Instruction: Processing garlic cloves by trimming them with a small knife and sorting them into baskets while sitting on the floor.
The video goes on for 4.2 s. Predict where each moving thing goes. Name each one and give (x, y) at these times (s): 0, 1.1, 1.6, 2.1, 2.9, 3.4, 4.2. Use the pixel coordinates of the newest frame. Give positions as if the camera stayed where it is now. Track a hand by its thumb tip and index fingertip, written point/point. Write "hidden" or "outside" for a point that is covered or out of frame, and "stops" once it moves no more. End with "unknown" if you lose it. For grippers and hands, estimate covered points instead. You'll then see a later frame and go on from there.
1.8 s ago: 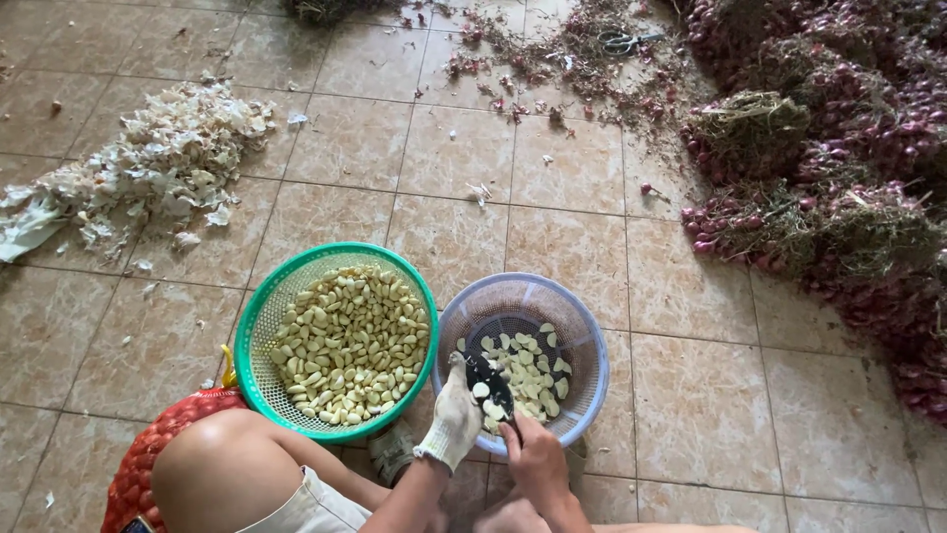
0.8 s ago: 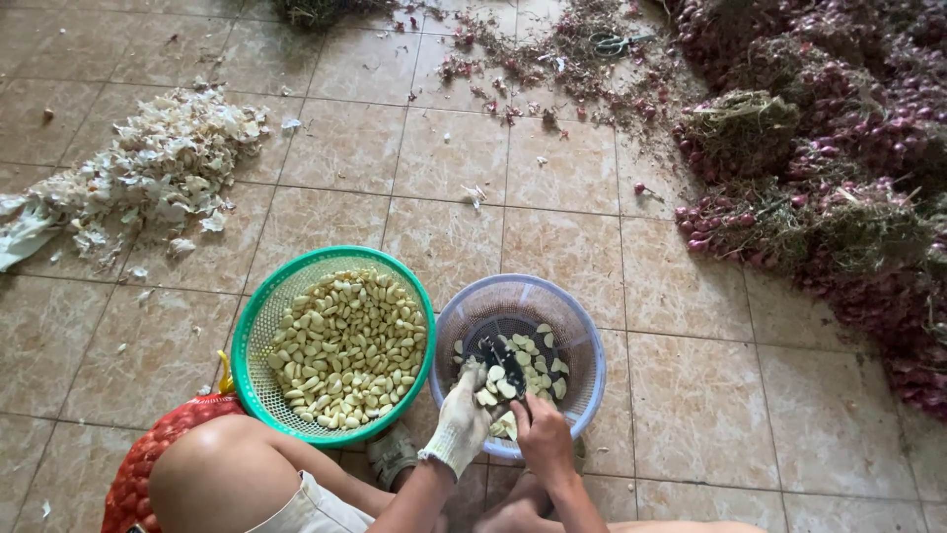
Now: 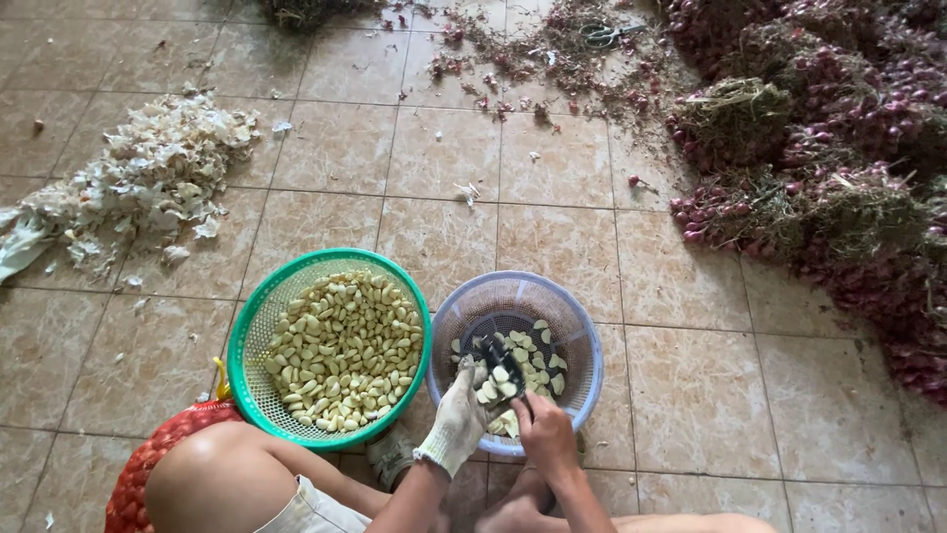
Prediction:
left hand: (470, 362)/(491, 363) (466, 355)/(501, 358) (465, 353)/(486, 352) (469, 357)/(501, 366) (473, 352)/(503, 364) (502, 374)/(497, 371) (423, 351)/(419, 335)
right hand: (514, 405)/(517, 413) (517, 397)/(524, 405) (514, 416)/(522, 408) (522, 400)/(527, 401) (521, 403)/(529, 402) (529, 399)/(541, 378) (529, 395)/(541, 375)

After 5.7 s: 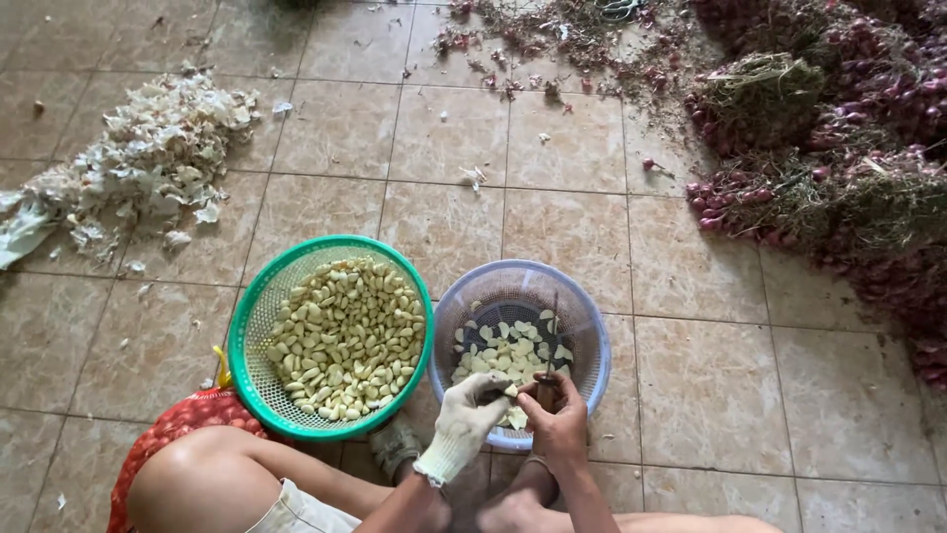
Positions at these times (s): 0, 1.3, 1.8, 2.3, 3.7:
black handheld slicer knife: (553, 343) (513, 370) (509, 359) (504, 363) (495, 380)
peeled garlic clove: (512, 391) (490, 367) hidden hidden hidden
left hand: (511, 400)/(512, 387) (460, 356)/(490, 355) (470, 366)/(493, 356) (472, 355)/(499, 347) (456, 347)/(493, 346)
right hand: (518, 396)/(532, 378) (527, 417)/(530, 399) (520, 399)/(525, 391) (520, 402)/(523, 405) (511, 422)/(523, 410)

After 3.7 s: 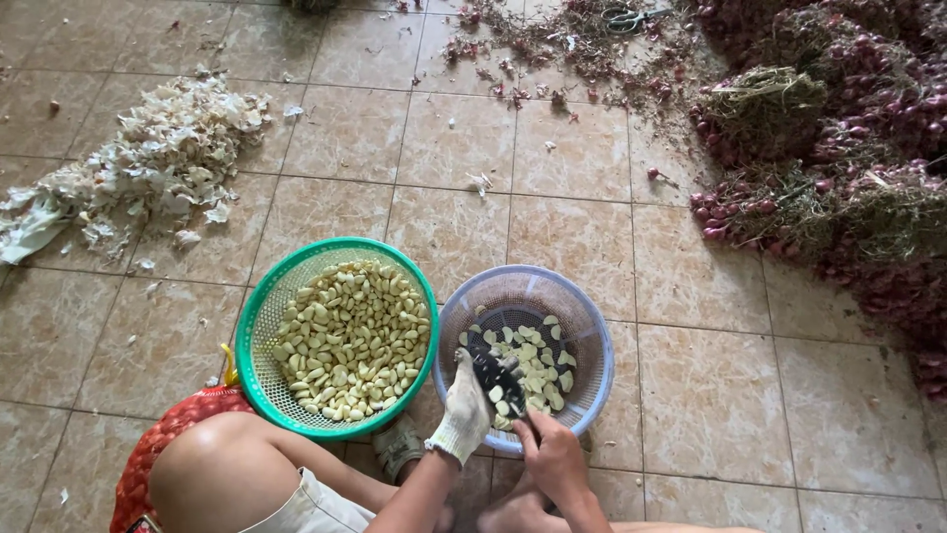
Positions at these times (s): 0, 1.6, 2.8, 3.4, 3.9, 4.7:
black handheld slicer knife: (499, 383) (502, 374) (542, 354) stops
left hand: (461, 349)/(497, 349) (470, 348)/(513, 349) (505, 401)/(508, 389) (295, 356)/(303, 353) (367, 353)/(363, 355) (515, 385)/(527, 384)
right hand: (514, 425)/(525, 414) (521, 419)/(527, 411) (551, 399)/(563, 379) (539, 394)/(557, 375) (534, 399)/(550, 384) (523, 409)/(539, 386)

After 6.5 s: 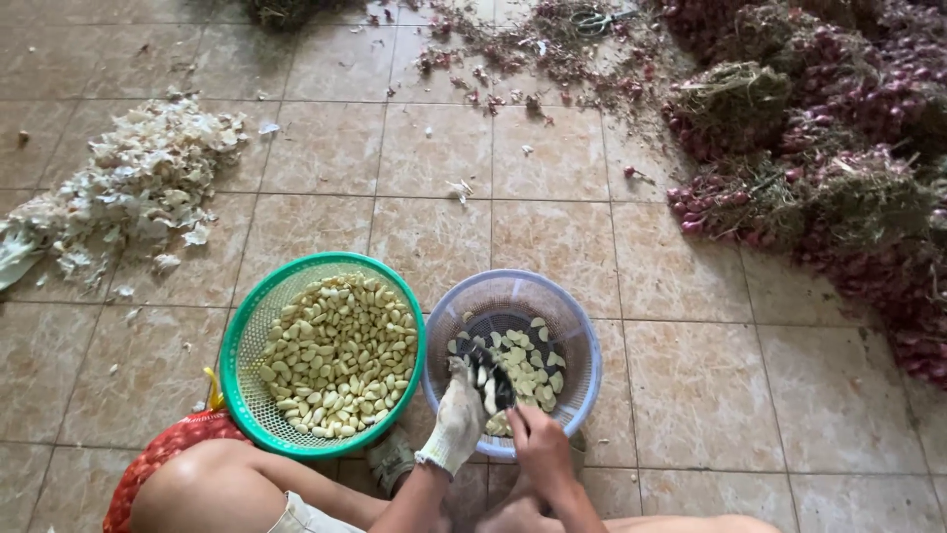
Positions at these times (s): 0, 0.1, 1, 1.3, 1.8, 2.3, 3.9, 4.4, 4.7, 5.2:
black handheld slicer knife: (493, 379) (489, 388) (484, 379) (505, 372) (488, 378) (512, 358) hidden hidden hidden (501, 393)
peeled garlic clove: hidden hidden hidden hidden hidden hidden hidden hidden (410, 387) (456, 383)
left hand: (464, 405)/(471, 388) (447, 365)/(478, 359) (451, 359)/(473, 356) (458, 367)/(492, 361) (453, 360)/(485, 354) (465, 361)/(501, 377) (265, 364)/(275, 371) (356, 352)/(357, 354) (393, 393)/(408, 373) (457, 381)/(458, 363)
right hand: (510, 415)/(509, 430) (508, 422)/(509, 435) (508, 424)/(512, 434) (518, 411)/(515, 426) (510, 421)/(512, 434) (523, 395)/(529, 399) unknown

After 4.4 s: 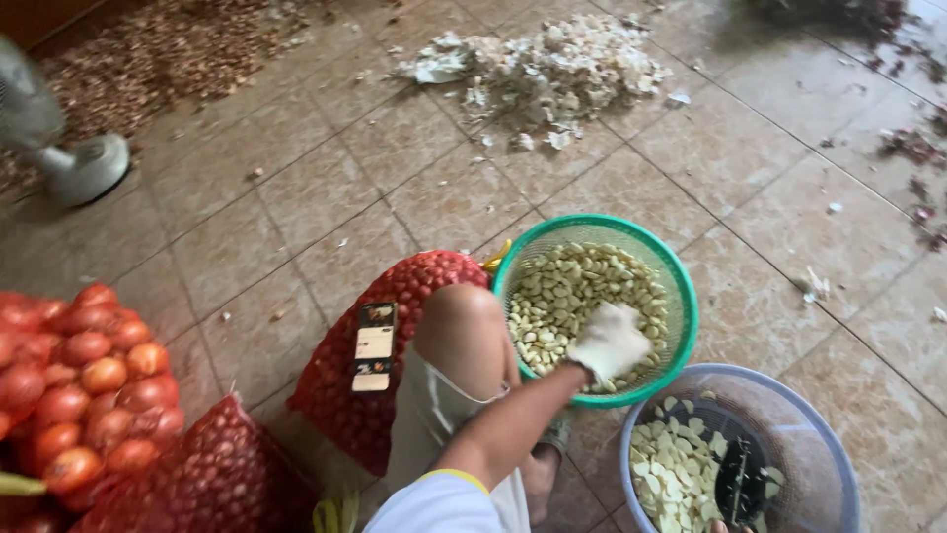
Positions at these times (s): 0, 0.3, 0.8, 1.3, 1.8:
black handheld slicer knife: hidden hidden (714, 505) (697, 481) (694, 468)
peeled garlic clove: hidden (687, 430) (699, 459) hidden hidden
left hand: (637, 344)/(632, 345) (673, 420)/(692, 417) (702, 459)/(719, 447) (686, 446)/(710, 449) (679, 451)/(687, 440)

